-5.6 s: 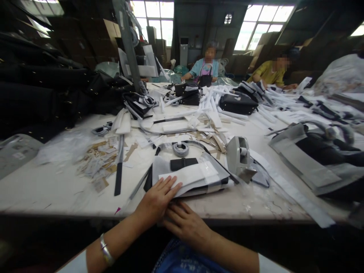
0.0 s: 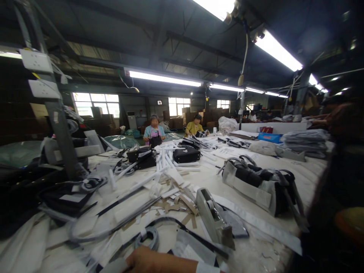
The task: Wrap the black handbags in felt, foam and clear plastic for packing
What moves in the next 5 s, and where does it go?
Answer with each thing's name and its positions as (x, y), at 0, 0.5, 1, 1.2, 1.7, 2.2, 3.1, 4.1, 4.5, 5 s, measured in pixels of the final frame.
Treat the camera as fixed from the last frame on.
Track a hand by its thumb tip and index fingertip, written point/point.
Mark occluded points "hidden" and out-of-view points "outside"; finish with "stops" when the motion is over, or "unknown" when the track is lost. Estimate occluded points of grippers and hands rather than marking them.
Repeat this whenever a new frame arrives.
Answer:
translucent white foam strip: hidden (124, 257) (123, 268) (123, 272) outside outside outside outside outside outside

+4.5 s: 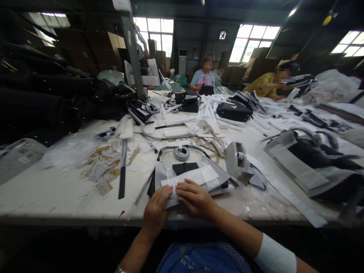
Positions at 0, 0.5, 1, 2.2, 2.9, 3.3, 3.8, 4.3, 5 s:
translucent white foam strip: (172, 186) (170, 201) (170, 231) (178, 206) (180, 210) (181, 211) (182, 212) (176, 218) (167, 194)
left hand: (169, 200)/(173, 192) (171, 199)/(174, 192) (169, 201)/(175, 191) (164, 200)/(171, 193) (163, 195)/(172, 189) (164, 191)/(171, 190) (164, 203)/(170, 195) (161, 203)/(169, 196) (160, 201)/(168, 195)
right hand: (181, 199)/(174, 193) (184, 225)/(174, 221) (175, 228)/(171, 227) (180, 198)/(173, 197) (184, 204)/(179, 206) (187, 205)/(182, 207) (185, 205)/(181, 206) (179, 206)/(176, 207) (172, 190)/(165, 187)

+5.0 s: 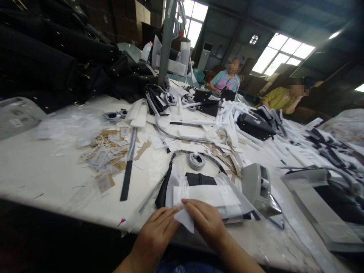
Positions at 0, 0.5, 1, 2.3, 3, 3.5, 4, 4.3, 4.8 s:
translucent white foam strip: (185, 218) (184, 197) (182, 193) (184, 185) (180, 189) (179, 188) (179, 187) (181, 190) (181, 199)
piece of clear tape: hidden hidden hidden hidden hidden (295, 203) (279, 222) (267, 223) (183, 189)
left hand: (176, 225)/(184, 217) (173, 221)/(183, 212) (174, 221)/(186, 212) (174, 202)/(181, 193) (172, 202)/(179, 193) unknown
right hand: (192, 214)/(184, 207) (189, 199)/(184, 199) (186, 193)/(186, 196) (189, 186)/(188, 184) (283, 199)/(271, 203) (305, 205)/(286, 204) (280, 221)/(271, 221) (270, 229)/(261, 228) (187, 195)/(188, 196)

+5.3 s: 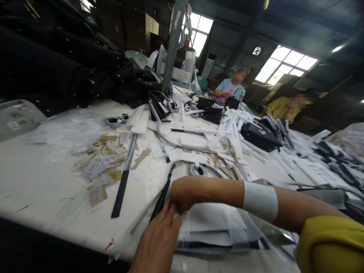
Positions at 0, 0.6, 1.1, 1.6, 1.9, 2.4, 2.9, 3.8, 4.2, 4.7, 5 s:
black handbag with felt and foam wrapping: (205, 220) (205, 220) (205, 220) (205, 220) (205, 218) (201, 223) (202, 224) (195, 220) stops
translucent white foam strip: (179, 220) (180, 211) stops
piece of clear tape: (173, 203) (181, 194) (180, 195) (183, 199) hidden hidden hidden hidden hidden hidden hidden
left hand: (170, 228)/(179, 221) (166, 228)/(179, 222) (168, 226)/(178, 224) (172, 226)/(178, 219) (213, 253)/(220, 230) (211, 248)/(234, 239) (212, 255)/(224, 234) (216, 257)/(224, 241) (218, 257)/(222, 246) stops
right hand: (182, 211)/(183, 210) (183, 200)/(186, 189) (182, 208)/(177, 185) (204, 183)/(199, 181) (249, 246)/(248, 219) outside/(253, 253) outside/(252, 251) (238, 241)/(241, 241) (233, 232)/(238, 244) (231, 228)/(234, 236) (237, 226)/(233, 237)

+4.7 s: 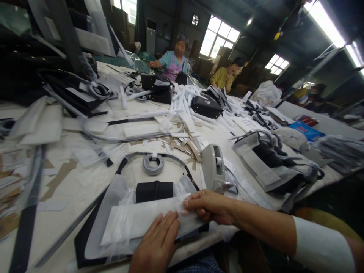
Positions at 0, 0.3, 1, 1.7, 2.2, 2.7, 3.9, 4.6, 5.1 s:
translucent white foam strip: hidden hidden hidden hidden hidden hidden outside outside (186, 270)
left hand: (175, 238)/(179, 222) (175, 238)/(180, 223) (173, 235)/(179, 222) (172, 235)/(179, 222) (176, 239)/(179, 222) (180, 238)/(181, 217) (180, 246)/(189, 229) stops
right hand: (182, 206)/(187, 210) (185, 202)/(186, 211) (182, 196)/(179, 200) (183, 195)/(182, 203) (181, 192)/(179, 196) (206, 229)/(198, 222) outside outside (200, 267)/(186, 268)

